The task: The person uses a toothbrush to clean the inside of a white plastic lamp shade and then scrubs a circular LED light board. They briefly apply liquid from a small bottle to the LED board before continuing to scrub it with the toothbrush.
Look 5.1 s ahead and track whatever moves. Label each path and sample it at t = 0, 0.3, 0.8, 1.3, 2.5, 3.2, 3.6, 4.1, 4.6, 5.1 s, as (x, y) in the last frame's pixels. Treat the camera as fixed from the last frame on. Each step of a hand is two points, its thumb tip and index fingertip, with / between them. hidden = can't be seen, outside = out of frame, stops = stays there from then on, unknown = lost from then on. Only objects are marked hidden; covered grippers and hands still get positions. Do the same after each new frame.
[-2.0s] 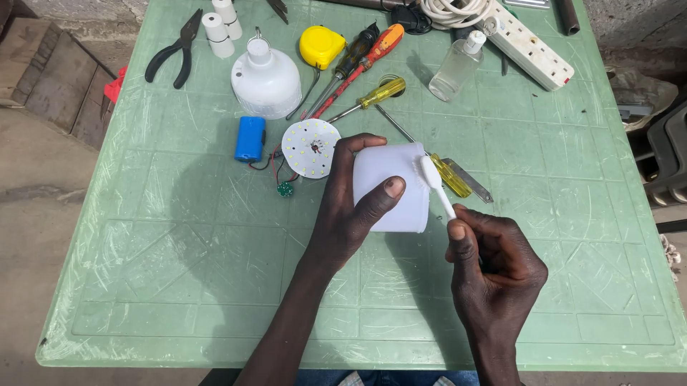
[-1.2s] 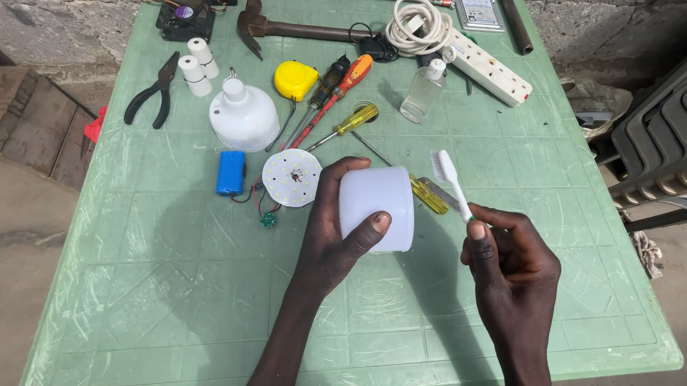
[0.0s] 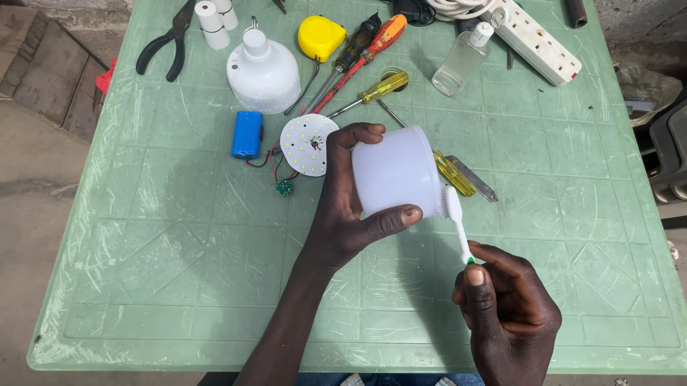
white plastic lamp shade: (396, 175) (392, 174) (404, 178) (405, 180) (396, 159) (405, 161) (391, 127) (394, 134) (394, 127) (383, 124)
white and green toothbrush: (466, 253) (463, 252) (472, 253) (463, 223) (467, 237) (455, 202) (441, 171) (432, 140) (447, 174) (447, 231)
left hand: (412, 214)/(375, 141) (406, 203)/(373, 141) (419, 218)/(386, 154) (422, 217)/(388, 156) (419, 210)/(378, 123) (413, 185)/(390, 128) (394, 123)/(372, 85) (392, 132)/(377, 91) (393, 140)/(382, 93) (377, 131)/(367, 88)
right hand: (475, 270)/(470, 250) (470, 267)/(467, 247) (479, 270)/(477, 248) (471, 240)/(471, 220) (481, 250)/(473, 236) (469, 212)/(460, 205) (456, 177)/(446, 162) (449, 151)/(437, 139) (458, 183)/(449, 172) (454, 237)/(445, 234)

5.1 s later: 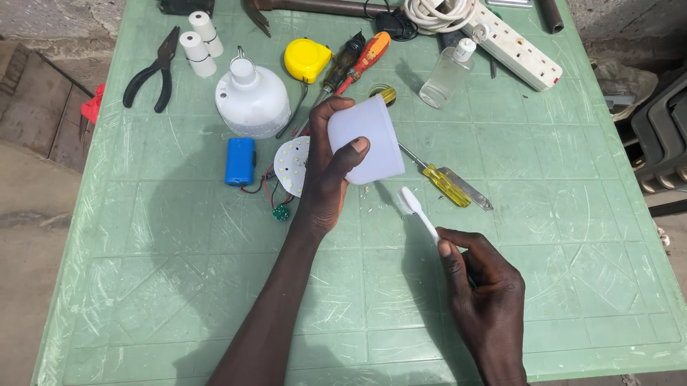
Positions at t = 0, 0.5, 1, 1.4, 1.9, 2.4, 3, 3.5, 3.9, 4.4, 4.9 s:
white plastic lamp shade: (366, 140) (366, 147) (367, 152) (376, 154) (383, 150) (392, 145) (414, 155) (417, 153) (415, 151) (412, 146) (409, 147)
white and green toothbrush: (438, 238) (441, 170) (426, 247) stops
metal utility knife blade: (466, 189) (466, 189) (466, 189) (457, 188) (459, 172) (438, 165) (468, 167) (484, 165) (482, 166) (459, 162) (463, 155)
screwdriver with translucent yellow handle: (432, 173) (432, 173) (432, 173) (435, 180) (458, 210) stops
left hand: (360, 149)/(348, 107) (353, 137)/(352, 103) (354, 138)/(355, 106) (370, 150)/(369, 117) (380, 143)/(375, 114) (404, 165)/(373, 116) (414, 178)/(381, 129) (432, 185)/(400, 112) (432, 183)/(395, 113) (429, 169)/(391, 109) (423, 169)/(389, 110)
right hand: (443, 246)/(435, 243) (453, 181)/(443, 162) (472, 192)/(474, 177) (467, 199)/(467, 200) (463, 182)/(469, 173) (438, 177)/(430, 165) (461, 178)/(464, 168) (461, 175)/(461, 166) (456, 176)/(454, 167) (440, 174)/(442, 162) (449, 165)/(451, 155)

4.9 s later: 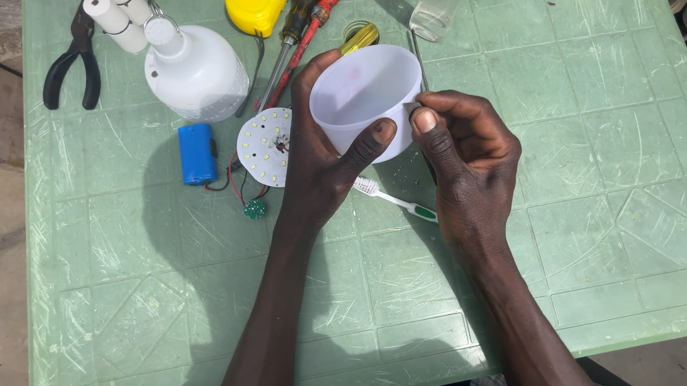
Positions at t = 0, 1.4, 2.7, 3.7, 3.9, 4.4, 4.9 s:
metal utility knife blade: (412, 109) (408, 115) (420, 102) (438, 103) (432, 107) (417, 114) (420, 109)
left hand: (383, 130)/(336, 55) (370, 129)/(325, 57) (374, 123)/(333, 59) (388, 147)/(332, 58) (385, 155)/(335, 66) (383, 145)/(335, 69) (384, 142)/(338, 68)
right hand: (421, 117)/(424, 102) (416, 122)/(423, 110) (427, 110)/(433, 98) (447, 114)/(453, 98) (440, 118)/(447, 102) (425, 122)/(433, 108) (431, 119)/(439, 105)

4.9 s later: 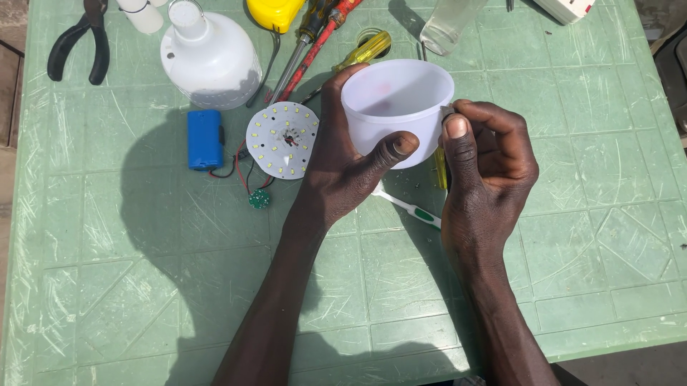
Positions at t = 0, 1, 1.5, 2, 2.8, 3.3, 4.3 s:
white plastic lamp shade: (396, 112) (408, 112) (404, 108) (394, 104) (385, 102) stops
metal utility knife blade: (447, 113) (459, 112) (446, 119) (444, 126) (429, 130) (433, 124) (425, 122)
left hand: (409, 142)/(364, 68) (422, 153)/(378, 71) (414, 145)/(369, 66) (413, 150)/(352, 73) (416, 154)/(350, 60) (416, 152)/(349, 62) (411, 151)/(345, 62)
right hand: (456, 123)/(463, 111) (468, 121)/(473, 107) (456, 126)/(463, 116) (452, 131)/(455, 120) (437, 135)/(439, 122) (441, 129)/(444, 121) (434, 129)/(436, 117)

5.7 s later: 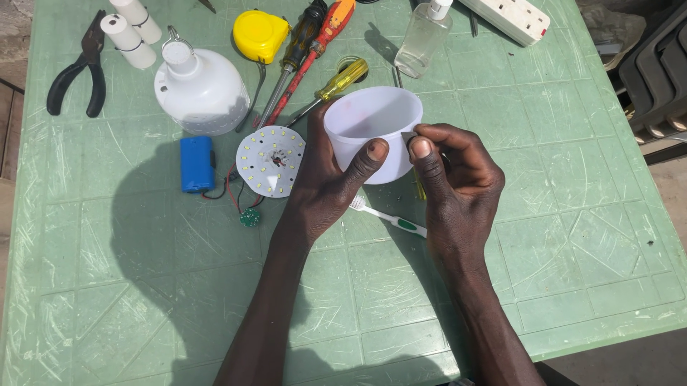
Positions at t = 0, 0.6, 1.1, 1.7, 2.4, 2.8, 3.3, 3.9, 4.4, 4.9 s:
metal utility knife blade: (409, 137) (406, 137) (408, 135) (413, 136) (398, 140) (395, 140) (439, 128) (403, 142) (415, 136) (416, 139)
left hand: (378, 146)/(348, 99) (379, 146)/(346, 98) (379, 145)/(347, 97) (384, 150)/(339, 96) (380, 149)/(342, 101) (381, 147)/(340, 100) (372, 155)/(356, 108) (371, 153)/(349, 107) (355, 143)/(343, 102) (372, 151)/(341, 103)
right hand: (419, 144)/(420, 132) (415, 144)/(417, 135) (417, 141)/(422, 133) (423, 143)/(425, 132) (407, 145)/(411, 134) (402, 148)/(408, 136) (447, 132)/(446, 123) (416, 147)/(418, 134) (425, 141)/(429, 130) (424, 144)/(429, 134)

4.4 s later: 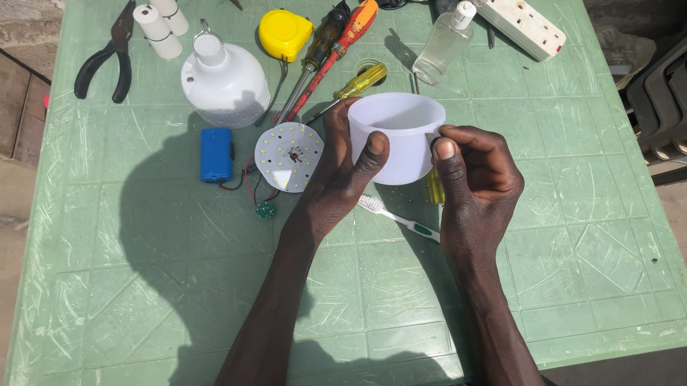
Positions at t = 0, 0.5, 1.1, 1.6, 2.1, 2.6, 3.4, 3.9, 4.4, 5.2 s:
white plastic lamp shade: (395, 137) (392, 137) (393, 133) (392, 131) (387, 129) (386, 128) (386, 131) (383, 130) (386, 129) (361, 127)
metal utility knife blade: (433, 138) (433, 140) (440, 140) (438, 143) (426, 147) (423, 145) (424, 132) (407, 138) (419, 133) hidden
left hand: (377, 141)/(363, 103) (391, 150)/(361, 103) (395, 158)/(363, 95) (399, 163)/(357, 92) (400, 163)/(352, 95) (402, 163)/(352, 96) (394, 158)/(356, 102) (394, 155)/(354, 100) (397, 155)/(356, 99) (358, 131)/(332, 84)
right hand: (443, 143)/(446, 133) (442, 146)/(446, 137) (450, 145)/(452, 137) (447, 147)/(448, 140) (434, 152)/(438, 142) (432, 148)/(434, 142) (433, 140)/(435, 130) (418, 145)/(421, 132) (428, 140)/(429, 130) (459, 171)/(470, 170)

